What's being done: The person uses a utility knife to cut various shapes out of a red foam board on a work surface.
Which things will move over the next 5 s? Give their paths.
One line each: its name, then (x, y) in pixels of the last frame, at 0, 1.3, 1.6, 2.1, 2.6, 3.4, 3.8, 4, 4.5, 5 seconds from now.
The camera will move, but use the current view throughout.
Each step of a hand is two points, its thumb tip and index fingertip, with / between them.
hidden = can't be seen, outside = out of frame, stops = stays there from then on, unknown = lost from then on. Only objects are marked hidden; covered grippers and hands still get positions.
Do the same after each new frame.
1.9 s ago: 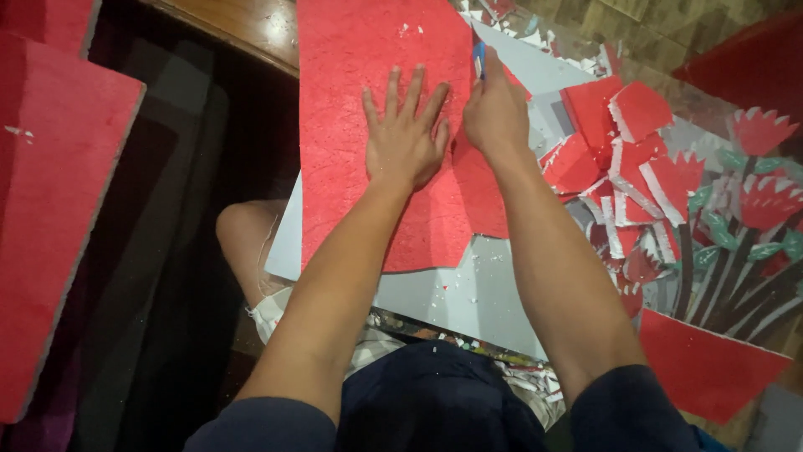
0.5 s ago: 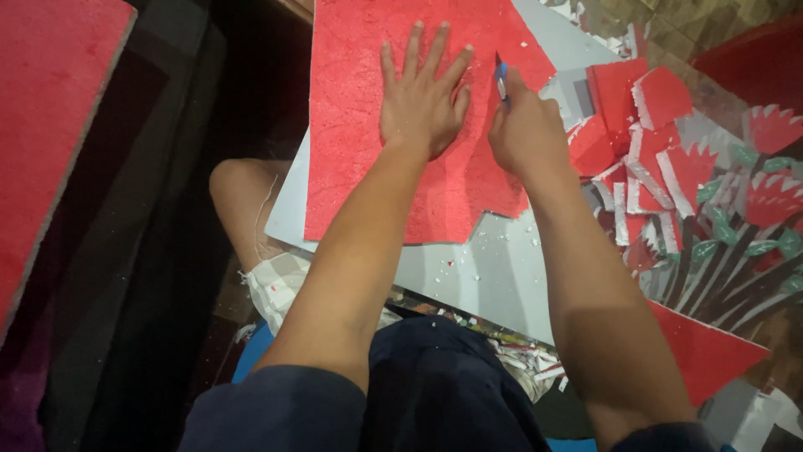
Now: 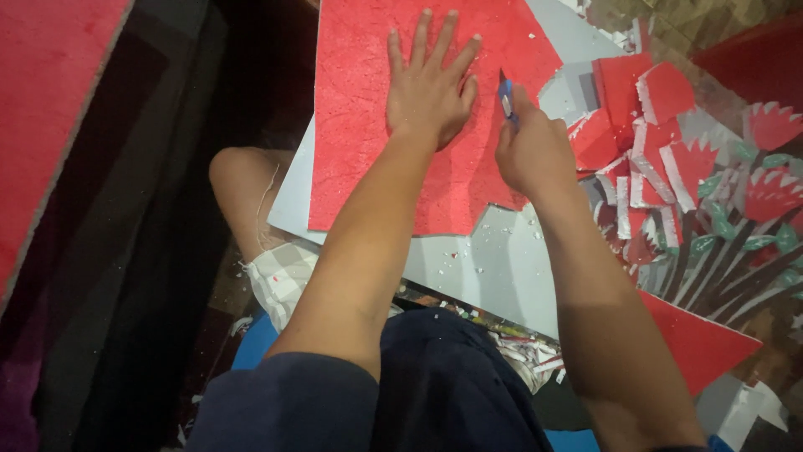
blue utility knife: (507, 98) (497, 179) (493, 192) (491, 226) (566, 196) (520, 19) outside (517, 4) (491, 181) (565, 260)
left hand: (474, 75)/(477, 32) (475, 75)/(477, 34) (474, 74)/(477, 33) (475, 76)/(476, 35) (476, 74)/(478, 31) (479, 76)/(479, 31) (477, 76)/(479, 32) (477, 76)/(478, 32) (480, 77)/(480, 32) (468, 65)/(468, 18)
right hand: (517, 125)/(507, 93) (499, 203)/(505, 165) (495, 221)/(501, 185) (495, 265)/(499, 221) (564, 220)/(572, 176) (520, 46)/(535, 7) (515, 47)/(524, 9) (516, 53)/(520, 17) (499, 228)/(500, 185) (555, 276)/(556, 257)

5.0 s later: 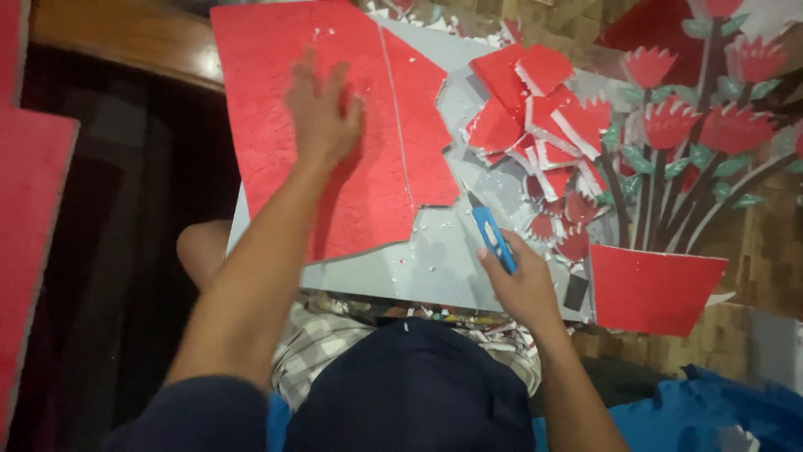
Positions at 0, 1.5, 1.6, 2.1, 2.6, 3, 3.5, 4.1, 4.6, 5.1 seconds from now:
blue utility knife: (491, 234) (502, 213) (503, 215) (500, 214) (493, 214) (448, 206) (428, 198) (413, 184) (430, 216) (440, 208)
large red foam board: (316, 128) (234, 98) stops
jagged red foam strip: (422, 126) (427, 114) (420, 113) (399, 182) (395, 194) stops
left hand: (355, 98)/(343, 64) (461, 161)/(427, 117) (443, 161)/(417, 123) (388, 231)/(387, 207) (384, 236)/(388, 209) (408, 226)/(395, 192) stops
right hand: (482, 249)/(486, 234) (496, 230)/(497, 220) (497, 230)/(498, 220) (497, 231)/(497, 223) (494, 231)/(490, 222) (455, 224)/(451, 195) (436, 216)/(428, 188) (431, 213)/(419, 185) (450, 250)/(442, 221) (450, 232)/(443, 198)

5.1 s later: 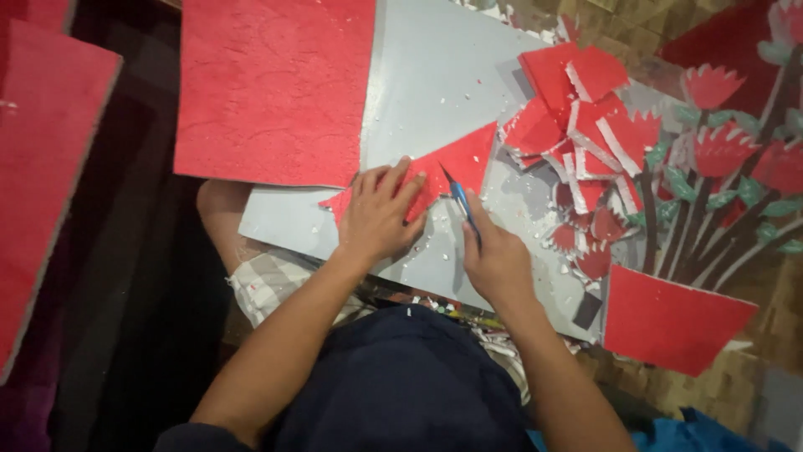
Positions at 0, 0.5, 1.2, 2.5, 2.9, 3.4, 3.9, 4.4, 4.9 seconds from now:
blue utility knife: (462, 202) (446, 184) (438, 174) (476, 202) (486, 124) (483, 192) (453, 173) (442, 163) (451, 196)
jagged red foam strip: (419, 183) (419, 183) (414, 185) (396, 195) (433, 181) (434, 174) (433, 174) (429, 178) (430, 180)
pointed red foam piece: hidden hidden hidden (466, 158) (456, 82) stops
left hand: (423, 214)/(422, 176) (424, 214)/(422, 177) (423, 215)/(422, 178) (403, 227)/(404, 188) (435, 206)/(440, 175) (430, 207)/(425, 164) (433, 199)/(429, 166) stops
right hand: (468, 228)/(467, 193) (454, 213)/(451, 182) (450, 202)/(443, 176) (478, 220)/(480, 201) (482, 144)/(489, 128) (481, 208)/(485, 175) (457, 195)/(454, 163) (453, 196)/(449, 167) (463, 232)/(460, 198)

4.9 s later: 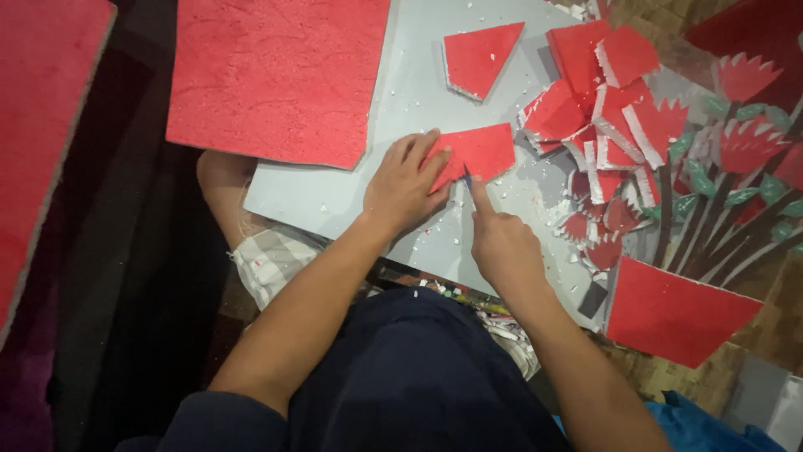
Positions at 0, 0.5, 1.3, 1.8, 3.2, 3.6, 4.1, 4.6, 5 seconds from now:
blue utility knife: (469, 180) (494, 215) (468, 149) (468, 164) (555, 219) (550, 220) (531, 180) (465, 59) (472, 79)
large red foam board: (277, 40) (277, 40) (277, 40) (277, 40) (277, 40) (277, 40) (321, 50) (364, 128) (349, 131)
jagged red foam strip: (445, 161) (448, 157) (444, 161) (445, 160) (506, 47) (492, 55) (492, 55) hidden hidden
small red foam piece: hidden hidden (493, 146) (493, 146) (520, 46) (512, 42) stops
left hand: (450, 182)/(448, 151) (450, 182)/(448, 151) (451, 183)/(447, 152) (450, 180)/(445, 148) (512, 88)/(510, 25) (296, 46)/outside (266, 113)/(237, 91) (326, 207)/(284, 170) (293, 212)/(261, 169)
right hand: (480, 217)/(478, 181) (496, 252)/(501, 212) (472, 187)/(473, 152) (480, 207)/(474, 170) (544, 229)/(543, 222) (540, 230)/(538, 234) (516, 191)/(524, 183) (458, 83)/(461, 81) (462, 101)/(468, 97)

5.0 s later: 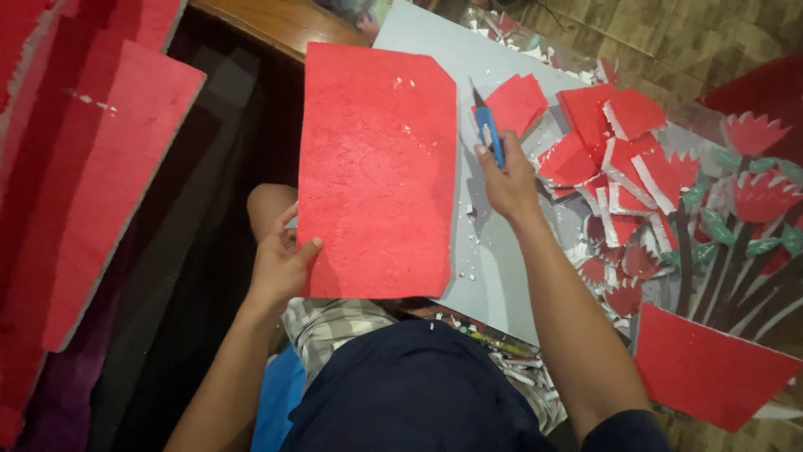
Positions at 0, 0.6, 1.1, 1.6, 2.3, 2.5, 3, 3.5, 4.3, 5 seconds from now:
blue utility knife: (488, 131) (509, 130) (505, 197) (540, 200) (469, 142) (441, 127) (429, 124) (455, 126) (455, 127) (451, 121)
large red foam board: (378, 172) (352, 192) (344, 203) (363, 185) (360, 187) (357, 189) (357, 189) (382, 190) stops
left hand: (323, 240)/(300, 202) (267, 223)/(268, 193) (297, 152)/(307, 122) (408, 145)/(399, 117) (409, 138)/(400, 118) (410, 136)/(399, 123) (410, 135)/(399, 122) (434, 139)/(422, 123) (437, 137)/(425, 126) (427, 131)/(424, 123)
right hand: (479, 149)/(485, 146) (502, 147)/(504, 138) (497, 208)/(500, 199) (531, 214)/(533, 202) (471, 159)/(476, 128) (448, 148)/(447, 114) (439, 148)/(435, 115) (459, 151)/(456, 121) (462, 153)/(459, 119) (472, 144)/(459, 120)

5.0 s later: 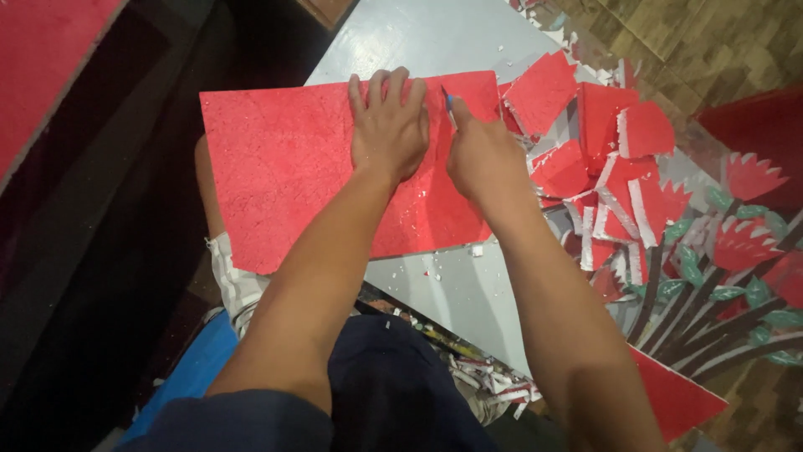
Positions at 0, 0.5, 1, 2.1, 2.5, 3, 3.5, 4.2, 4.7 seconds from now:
blue utility knife: (449, 104) (458, 148) (460, 185) (480, 304) (472, 150) (454, 118) (460, 197) (509, 317) (478, 226)
large red foam board: (354, 171) (354, 171) (354, 171) (354, 171) (354, 171) (354, 171) (354, 171) (335, 176) (341, 178)
left hand: (419, 108)/(418, 98) (417, 109)/(418, 94) (418, 110)/(418, 92) (415, 110)/(416, 95) (420, 110)/(419, 95) (421, 109)/(417, 94) (420, 112)/(417, 93) (394, 92)/(406, 81) (373, 106)/(360, 88)
right hand: (468, 138)/(458, 104) (475, 175)/(464, 138) (472, 215)/(466, 177) (492, 341)/(491, 295) (474, 182)/(484, 138) (462, 153)/(463, 111) (471, 231)/(468, 195) (509, 338)/(515, 308) (478, 247)/(487, 209)

